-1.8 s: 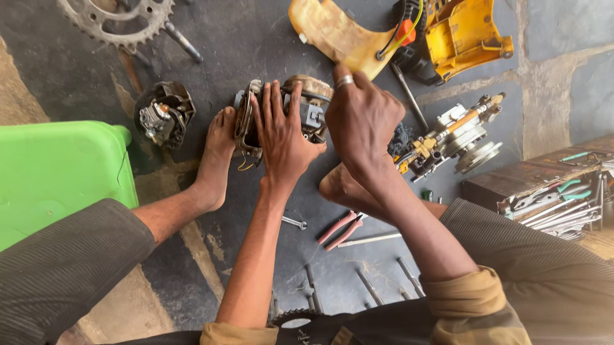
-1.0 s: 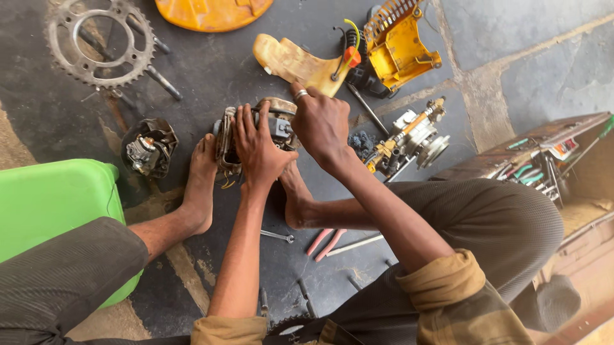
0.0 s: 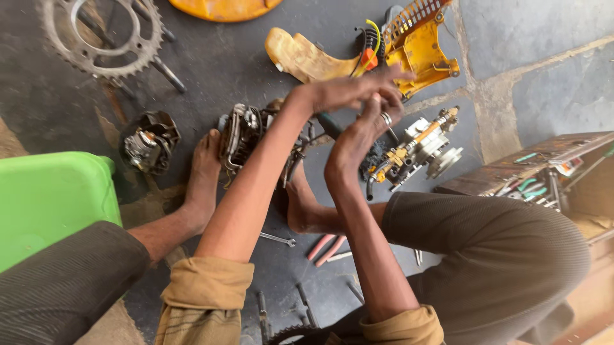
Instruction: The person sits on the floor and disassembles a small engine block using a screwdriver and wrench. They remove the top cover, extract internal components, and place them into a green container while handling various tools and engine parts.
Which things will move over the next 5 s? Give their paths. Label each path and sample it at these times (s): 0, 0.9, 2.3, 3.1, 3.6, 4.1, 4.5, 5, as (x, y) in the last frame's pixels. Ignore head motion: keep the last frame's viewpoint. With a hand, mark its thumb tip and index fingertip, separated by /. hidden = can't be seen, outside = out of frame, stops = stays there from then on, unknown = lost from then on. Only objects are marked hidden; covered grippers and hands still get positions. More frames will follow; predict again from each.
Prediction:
small metal engine block: (253, 137) (253, 137) (253, 137) (253, 137) (253, 137) (264, 124) (262, 124) (280, 162)
teal T-handle wrench: (329, 126) (332, 130) (320, 140) (321, 119) (321, 106) (321, 100) (323, 101) (343, 165)
left hand: (408, 66)/(427, 66) (419, 112)/(435, 105) (402, 83)/(411, 71) (385, 63)/(391, 55) (376, 40)/(380, 35) (266, 88)/(251, 81) (263, 90)/(254, 85) (302, 126)/(296, 124)
right hand: (377, 96)/(381, 88) (399, 93)/(412, 72) (371, 67)/(390, 43) (344, 66)/(369, 39) (363, 52)/(355, 38) (314, 72)/(300, 71) (287, 67)/(266, 83) (334, 136)/(306, 130)

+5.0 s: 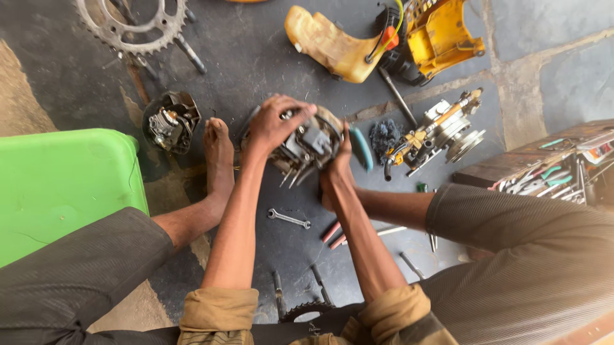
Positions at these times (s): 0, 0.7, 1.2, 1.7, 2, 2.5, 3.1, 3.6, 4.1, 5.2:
small metal engine block: (299, 139) (306, 160) (326, 183) (326, 183) (326, 183) (287, 160) stops
teal T-handle wrench: (359, 148) (336, 188) (333, 194) (324, 191) (321, 193) (320, 185) (339, 200) (350, 196) (335, 167) (332, 171)
left hand: (319, 107)/(312, 105) (334, 121)/(325, 114) (352, 68)/(347, 67) (384, 120)/(374, 108) (300, 170)/(302, 157) (293, 140)/(299, 129) stops
right hand: (350, 119)/(322, 112) (340, 147)/(336, 150) (360, 146)/(347, 145) (353, 153)/(335, 149) (346, 156)/(340, 153) (332, 167)/(329, 182) (343, 159)/(347, 187) (361, 156)/(363, 184) (358, 133)/(361, 160) (313, 155)/(339, 164)

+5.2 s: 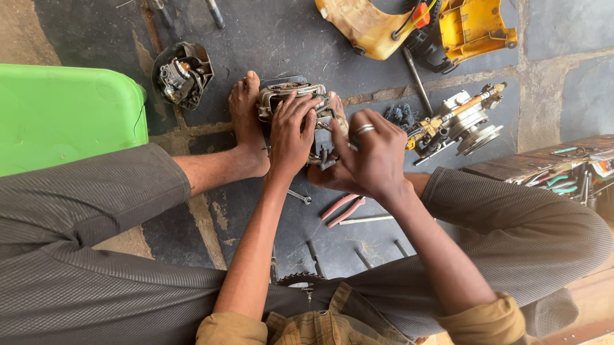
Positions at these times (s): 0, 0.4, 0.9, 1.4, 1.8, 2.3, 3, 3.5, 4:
small metal engine block: (303, 125) (302, 118) (310, 113) stops
teal T-handle wrench: (347, 144) (333, 135) (351, 141) hidden hidden hidden (322, 140) (338, 142) (356, 145)
left hand: (314, 110)/(319, 100) (312, 109)/(317, 99) (425, 91)/(436, 54) (415, 160)/(425, 145) (416, 158)/(424, 163) (416, 158)/(425, 160) (415, 162)/(426, 145) (426, 160)/(424, 175) (358, 66)/(361, 50)
right hand: (331, 124)/(355, 138) (322, 143)/(328, 134) (411, 115)/(402, 89) (426, 130)/(374, 103) (409, 142)/(387, 124) (385, 136)/(382, 126) (414, 137)/(378, 135) (432, 147)/(397, 144) (378, 112)/(364, 106)

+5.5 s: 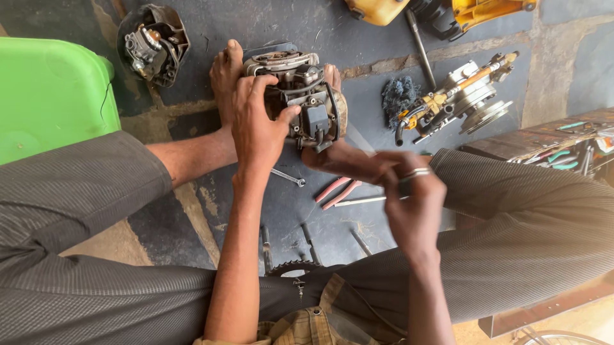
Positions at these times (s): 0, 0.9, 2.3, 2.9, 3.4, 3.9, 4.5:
small metal engine block: (297, 101) (296, 102) (295, 101) (292, 98) (293, 98) (292, 97) (290, 71)
teal T-handle wrench: (376, 161) (366, 142) (371, 92) (380, 79) (349, 78) stops
left hand: (298, 108)/(275, 79) (288, 92)/(271, 75) (281, 77)/(256, 57) (272, 60)/(237, 66) (269, 57)/(247, 77) (275, 71)/(266, 69) (276, 93)/(256, 61)
right hand: (382, 170)/(379, 158) (375, 150)/(429, 131) (367, 90)/(373, 77) (377, 82)/(374, 74) (339, 75)/(338, 77) (336, 82)/(330, 90) (338, 81)/(333, 69)

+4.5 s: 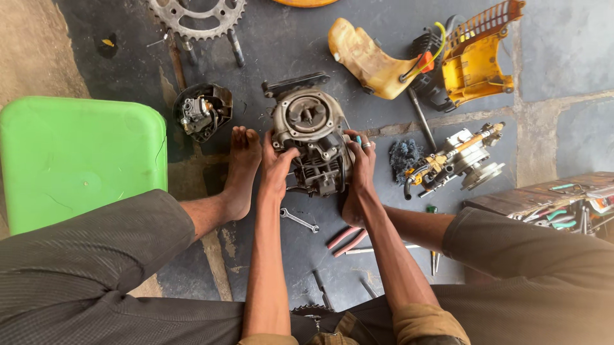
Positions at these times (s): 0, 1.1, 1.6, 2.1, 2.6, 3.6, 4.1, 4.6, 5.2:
small metal engine block: (310, 134) (312, 155) (309, 149) (308, 143) (312, 144) (311, 144) (313, 144) stops
teal T-handle wrench: (358, 141) (373, 160) (413, 135) (411, 140) (340, 120) (343, 118) (344, 116) (347, 118) (353, 123)
left hand: (297, 152)/(281, 125) (290, 155)/(287, 129) (289, 157)/(260, 133) (317, 177)/(287, 158) (325, 180)/(297, 162) stops
right hand: (351, 143)/(346, 133) (364, 149)/(363, 143) (423, 121)/(419, 126) (417, 125)/(412, 129) (316, 161)/(330, 124) (323, 163)/(339, 124) (318, 163)/(339, 125) (321, 162)/(340, 126) (323, 147)/(341, 123)

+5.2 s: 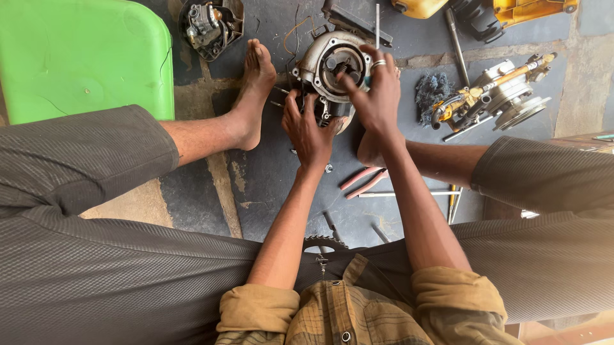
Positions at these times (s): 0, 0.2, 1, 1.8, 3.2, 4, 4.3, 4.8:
small metal engine block: (333, 75) (333, 75) (331, 81) (331, 81) (331, 81) (325, 89) (327, 86) (327, 84)
teal T-handle wrench: (376, 46) (398, 54) (413, 86) (413, 83) (408, 94) (397, 102) (408, 96) (405, 94)
left hand: (345, 119)/(315, 95) (344, 119)/(314, 96) (379, 141)/(385, 74) (390, 186)/(393, 153) (350, 147)/(337, 141) (315, 117)/(307, 119) (335, 124)/(311, 124) (316, 117)/(309, 122)
right hand: (340, 75)/(363, 47) (374, 54)/(383, 45) (396, 77)/(400, 78) (401, 78)/(397, 78) (401, 96)/(422, 79) (393, 99)/(403, 85) (404, 97)/(409, 81) (401, 99)/(412, 88)

